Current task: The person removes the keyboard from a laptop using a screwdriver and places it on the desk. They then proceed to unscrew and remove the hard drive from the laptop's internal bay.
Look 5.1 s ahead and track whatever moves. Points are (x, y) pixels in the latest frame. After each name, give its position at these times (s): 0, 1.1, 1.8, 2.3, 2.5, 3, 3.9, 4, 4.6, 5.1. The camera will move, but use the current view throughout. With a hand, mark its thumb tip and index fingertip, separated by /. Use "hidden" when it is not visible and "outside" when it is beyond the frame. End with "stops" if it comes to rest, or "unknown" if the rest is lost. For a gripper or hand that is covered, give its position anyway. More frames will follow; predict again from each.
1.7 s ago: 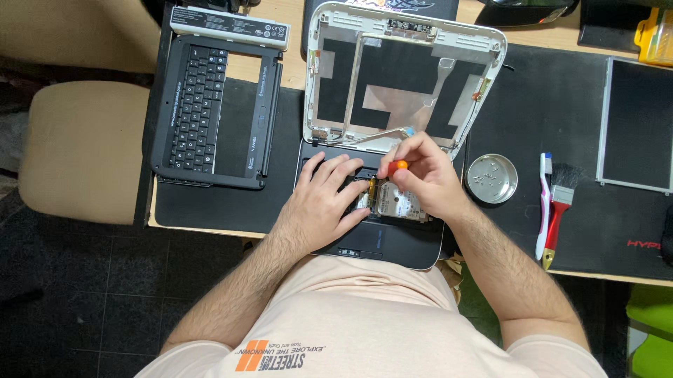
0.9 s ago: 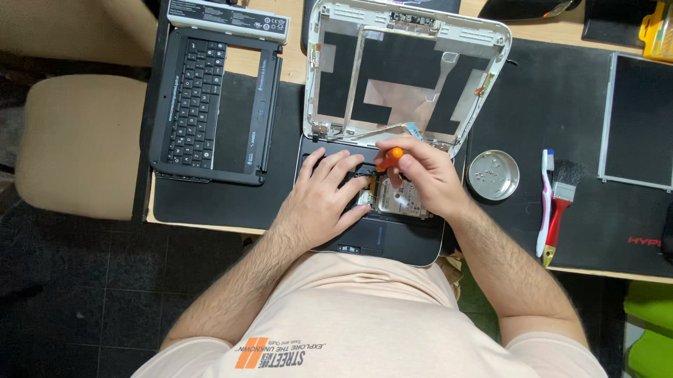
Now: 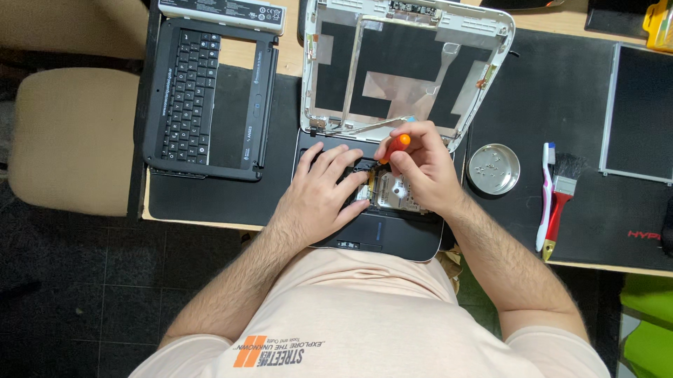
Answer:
right hand: (393, 151)/(392, 134) (398, 151)/(387, 134) (385, 167)/(393, 151) (400, 153)/(379, 133) (382, 165)/(395, 145) (381, 156)/(386, 134) (390, 152)/(390, 128) stops

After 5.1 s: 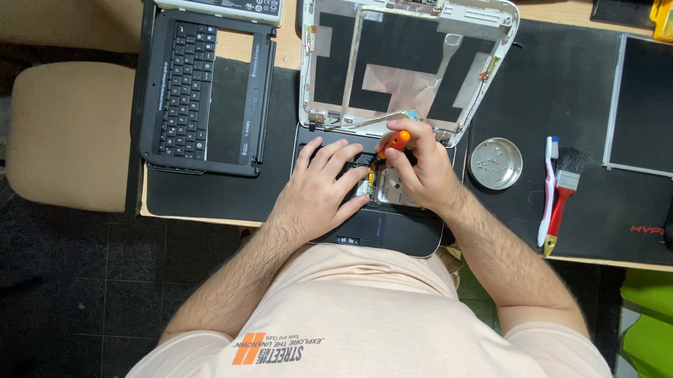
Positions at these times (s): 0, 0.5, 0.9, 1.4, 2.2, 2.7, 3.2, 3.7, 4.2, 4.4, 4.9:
orange and red screwdriver: (392, 146) (390, 154) (392, 153) (388, 149) (392, 145) (391, 144) (391, 144) (395, 144) (473, 163) (543, 180) (554, 185)
left hand: (367, 196)/(364, 172) (367, 196)/(364, 172) (368, 196)/(365, 172) (366, 196)/(364, 172) (367, 196)/(363, 172) (367, 196)/(364, 172) (367, 197)/(363, 173) (386, 318)/(395, 327) (412, 368)/(410, 365) outside/(410, 375) (371, 369)/(368, 355)
right hand: (389, 148)/(389, 125) (381, 164)/(392, 130) (388, 163)/(388, 133) (391, 150)/(386, 134) (390, 149)/(388, 119) (388, 149)/(386, 119) (390, 150)/(388, 120) (396, 148)/(393, 121) (456, 167)/(481, 143) (516, 169)/(516, 169) (531, 173)/(533, 175)

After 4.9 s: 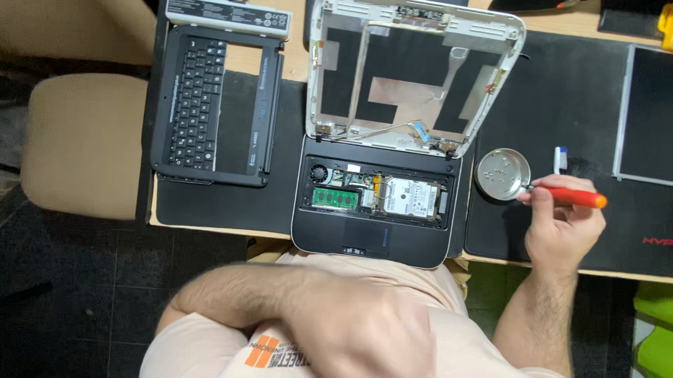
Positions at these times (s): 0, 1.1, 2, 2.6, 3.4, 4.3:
orange and red screwdriver: (565, 195) (473, 180) stops
left hand: outside/(376, 367) (387, 220)/(386, 211) stops
right hand: (540, 182)/(542, 185) (453, 176)/(487, 163) (498, 174)/(488, 168) (491, 180)/(494, 167) (502, 171)/(485, 163) (475, 182)/(481, 169)

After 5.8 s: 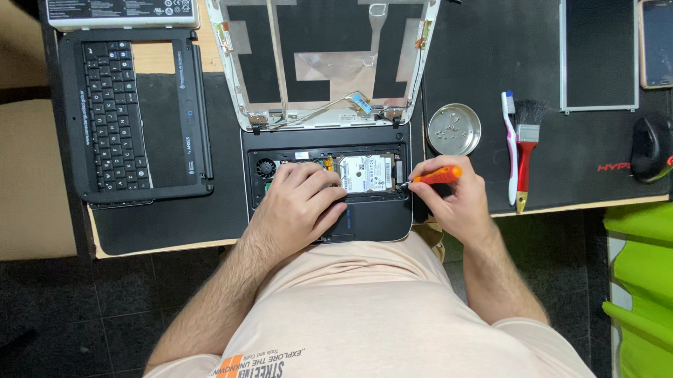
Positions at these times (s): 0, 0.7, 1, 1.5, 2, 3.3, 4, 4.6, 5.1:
orange and red screwdriver: (434, 176) (427, 183) (420, 185) (418, 186) (421, 179) (421, 180) (423, 180) (421, 186) (437, 173)
right hand: (410, 180)/(428, 166) (408, 186)/(416, 164) (412, 188)/(411, 176) (427, 187)/(427, 179) (443, 172)/(428, 161) (438, 174)/(421, 166) (442, 175)/(423, 158) (415, 192)/(421, 182) (423, 173)/(421, 166)

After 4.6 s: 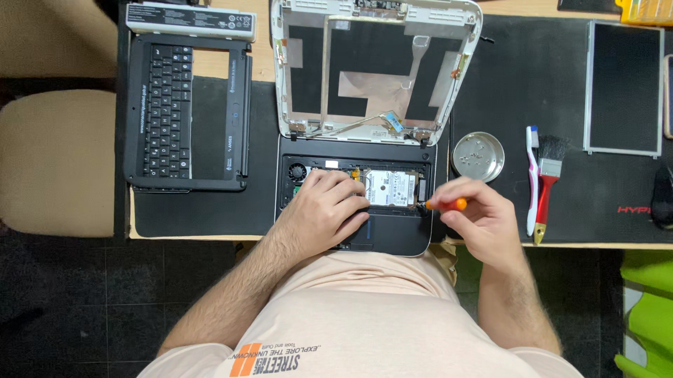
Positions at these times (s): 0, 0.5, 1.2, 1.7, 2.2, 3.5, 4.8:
orange and red screwdriver: (445, 205) (460, 194) (530, 165) (380, 193) (374, 198) (363, 200) (362, 203)
left hand: (367, 212)/(365, 206) (367, 210)/(366, 205) (364, 216)/(363, 191) (353, 218)/(345, 209) stops
right hand: (438, 210)/(444, 200) (447, 192)/(445, 186) (502, 157)/(515, 160) (366, 202)/(377, 175) (364, 202)/(367, 185) (375, 198)/(355, 195) (373, 202)/(355, 199)

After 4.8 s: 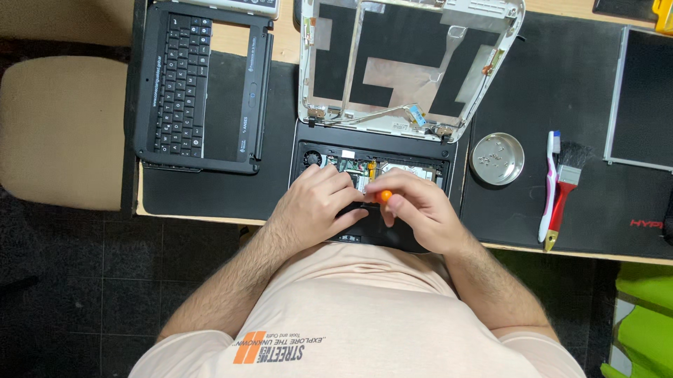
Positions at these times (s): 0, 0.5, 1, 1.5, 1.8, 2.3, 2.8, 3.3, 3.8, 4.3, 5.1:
orange and red screwdriver: (381, 196) (383, 200) (386, 200) (400, 184) (409, 182) (506, 178) (563, 177) (478, 178) (414, 151) (402, 153) (411, 167)
left hand: (367, 209)/(359, 200) (366, 209)/(360, 200) (368, 207)/(360, 200) (367, 208)/(359, 199) (368, 209)/(360, 199) (368, 208)/(362, 199) (370, 209)/(359, 200) (368, 207)/(361, 199) (367, 204)/(365, 185) (367, 204)/(365, 183) (370, 205)/(365, 179)
right hand: (392, 196)/(373, 192) (379, 206)/(371, 193) (370, 224)/(372, 182) (412, 185)/(402, 171) (425, 183)/(415, 170) (468, 167)/(479, 168) (548, 164)/(551, 163) (456, 182)/(458, 177) (395, 158)/(418, 133) (383, 155)/(404, 140) (394, 167)/(409, 164)

